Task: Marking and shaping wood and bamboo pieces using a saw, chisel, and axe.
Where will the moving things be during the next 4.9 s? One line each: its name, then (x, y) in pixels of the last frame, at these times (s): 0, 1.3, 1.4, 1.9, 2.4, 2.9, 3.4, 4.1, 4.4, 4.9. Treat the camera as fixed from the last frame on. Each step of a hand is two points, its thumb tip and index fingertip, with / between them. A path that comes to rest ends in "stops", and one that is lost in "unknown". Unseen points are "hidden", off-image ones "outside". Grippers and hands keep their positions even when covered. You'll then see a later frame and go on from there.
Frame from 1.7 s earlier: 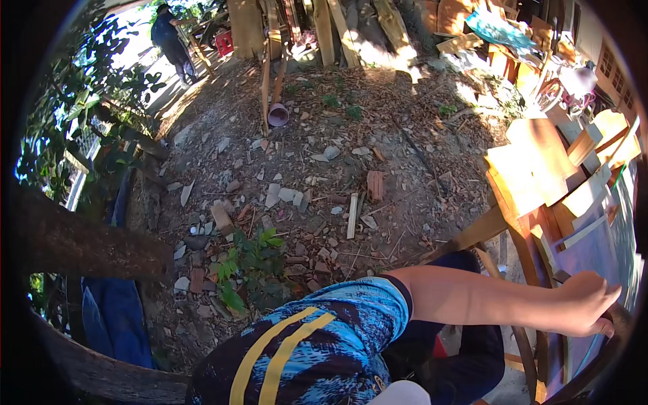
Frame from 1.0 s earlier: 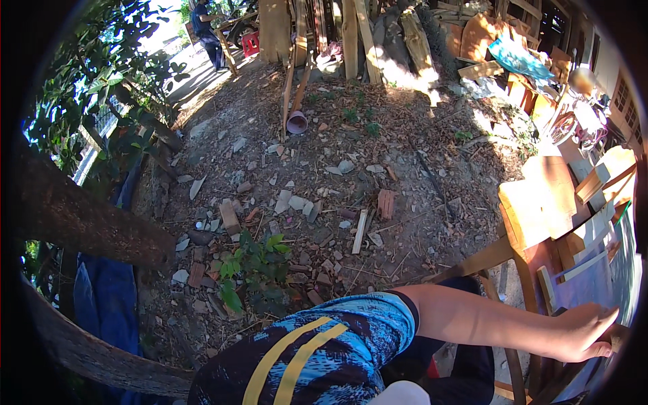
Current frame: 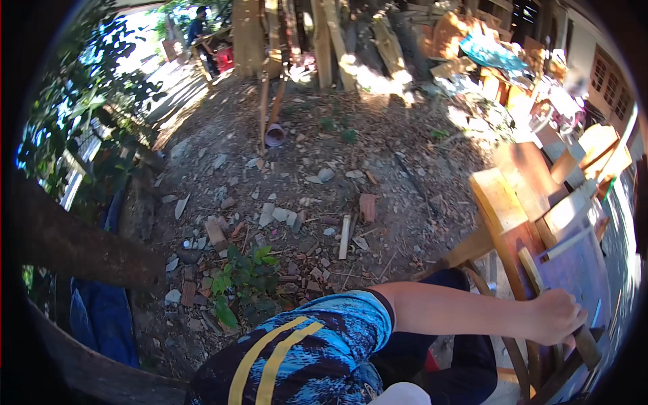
wooden-handled chisel: (580, 336) (588, 335) (590, 333) (597, 323) (590, 323) stops
dark curved wooden mallet stick: (565, 373) outside outside (540, 404) outside (542, 404) hidden hidden hidden hidden
left hand: (563, 351)/(569, 318) (577, 348)/(580, 323) (579, 347)/(581, 323) (588, 338)/(587, 312) (581, 339)/(576, 313) (556, 334)/(569, 314) (562, 325)/(568, 317) stops
right hand: outside/(527, 389) outside stops

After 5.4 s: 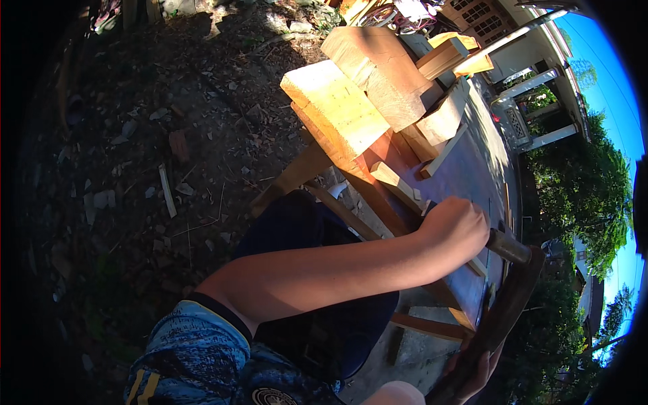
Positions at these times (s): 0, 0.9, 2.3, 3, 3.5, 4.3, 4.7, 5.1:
wooden-handled chisel: (491, 239) (484, 237) (489, 250) (486, 264) (486, 255) (486, 256) (486, 255) (482, 249)
dark curved wooden mallet stick: (496, 326) (490, 320) (482, 326) (474, 312) (475, 318) (495, 347) (502, 342) (489, 332)
pale notched wood strip: (424, 210) (416, 207) (429, 221) (440, 223) stops
left hand: (459, 235)/(461, 229) (454, 231)/(455, 226) (458, 243)/(465, 237) (478, 276)/(466, 248) (470, 269)/(464, 241) (452, 266)/(461, 243) (451, 259)/(458, 242) (453, 251)/(459, 238)
right hand: (489, 352)/(497, 326) (493, 345)/(493, 323) (485, 339)/(499, 315) (483, 324)/(484, 299) (483, 330)/(486, 304) (484, 375)/(490, 355) (487, 370)/(492, 345) (488, 362)/(489, 340)

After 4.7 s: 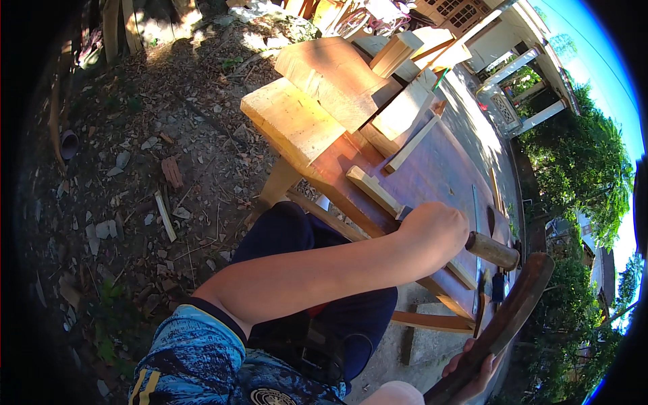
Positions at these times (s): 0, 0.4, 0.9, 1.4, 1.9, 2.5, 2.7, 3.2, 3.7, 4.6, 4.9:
wooden-handled chisel: (471, 241) (466, 236) (463, 235) (452, 236) (450, 236) (448, 237) (449, 236) (446, 241) (457, 265) (469, 252) (473, 252)
dark curved wooden mallet stick: (503, 328) (488, 320) (500, 322) (477, 318) (493, 325) (479, 322) (494, 323) (483, 318) (485, 332) (472, 342) (475, 336)
pale notched wood strip: (402, 214) (402, 214) (402, 214) (384, 201) (377, 194) (375, 196) (375, 196) (370, 195) (390, 221) (394, 222) (395, 218)
left hand: (435, 249)/(439, 232) (435, 241)/(439, 228) (432, 242)/(435, 227) (431, 246)/(431, 227) (428, 243)/(428, 228) (430, 243)/(428, 227) (430, 243)/(428, 227) (427, 246)/(425, 230) (437, 271)/(440, 251) (455, 254)/(455, 237) (463, 272)/(459, 239)
right hand: (490, 359)/(493, 332) (491, 350)/(491, 328) (488, 350)/(491, 324) (484, 349)/(483, 323) (484, 354)/(484, 329) (479, 351)/(484, 330) (483, 352)/(485, 330) (486, 348)/(484, 324) (477, 364)/(485, 338) (478, 358)/(482, 334) (475, 355)/(482, 331)

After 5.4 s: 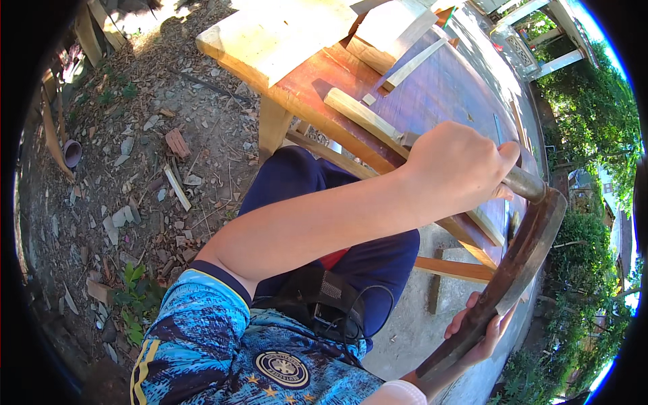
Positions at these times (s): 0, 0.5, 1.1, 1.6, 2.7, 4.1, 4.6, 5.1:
wooden-handled chisel: (501, 172) (502, 176) (486, 209) (500, 195) (495, 187) (446, 153) (466, 170) (466, 166)
dark curved wooden mallet stick: (503, 290) (507, 287) (511, 288) (511, 286) (502, 292) (516, 215) (503, 283) (491, 286)
pale notched wood strip: (404, 145) (399, 146) (412, 156) (407, 151) (407, 151) (407, 151) (382, 126) (377, 131)
left hand: (496, 200)/(484, 163) (500, 204)/(486, 164) (479, 239)/(473, 193) (499, 223)/(481, 185) (499, 221)/(469, 182) (477, 211)/(440, 168) (490, 208)/(444, 167) (492, 198)/(439, 159)
right hand: (504, 315)/(510, 285) (507, 313)/(515, 282) (514, 312)/(522, 283) (512, 313)/(520, 284) (507, 320)/(514, 289) (479, 266)/(486, 232) (493, 303)/(502, 277) (490, 319)/(498, 285)

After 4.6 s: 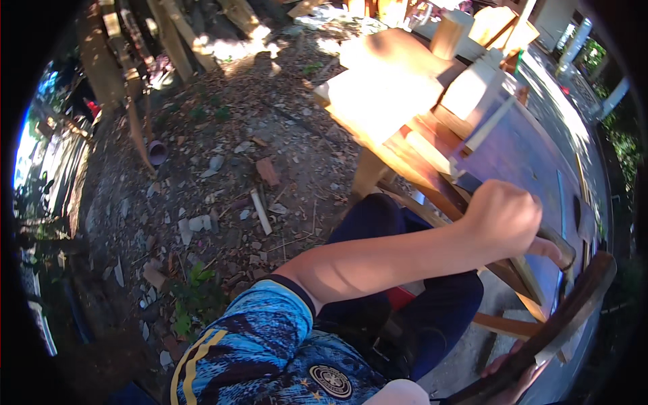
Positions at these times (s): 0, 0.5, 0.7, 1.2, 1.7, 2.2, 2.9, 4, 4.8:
wooden-handled chisel: (526, 225) (526, 221) (523, 217) (524, 219) (531, 222) (546, 233) (536, 227) (530, 224) (521, 219)
dark curved wooden mallet stick: (549, 336) (537, 337) (527, 332) (541, 342) (543, 317) (550, 330) (535, 330) (534, 334) (533, 355)
pale notched wood strip: (461, 184) (457, 189) (452, 183) (452, 183) (466, 199) (468, 200) (463, 192) (463, 192) (453, 181)
left hand: (544, 261)/(509, 222) (546, 250)/(504, 215) (546, 250)/(505, 217) (545, 246)/(502, 214) (548, 256)/(515, 222) (553, 258)/(535, 222) (545, 258)/(519, 221) (543, 249)/(508, 215) (535, 248)/(502, 209)
right hand: (536, 354)/(550, 331) (530, 367)/(544, 338) (525, 365)/(536, 337) (530, 363)/(541, 335) (527, 358)/(543, 322) (535, 365)/(550, 333) (531, 354)/(550, 322) (524, 368)/(542, 337) (513, 380)/(535, 348)

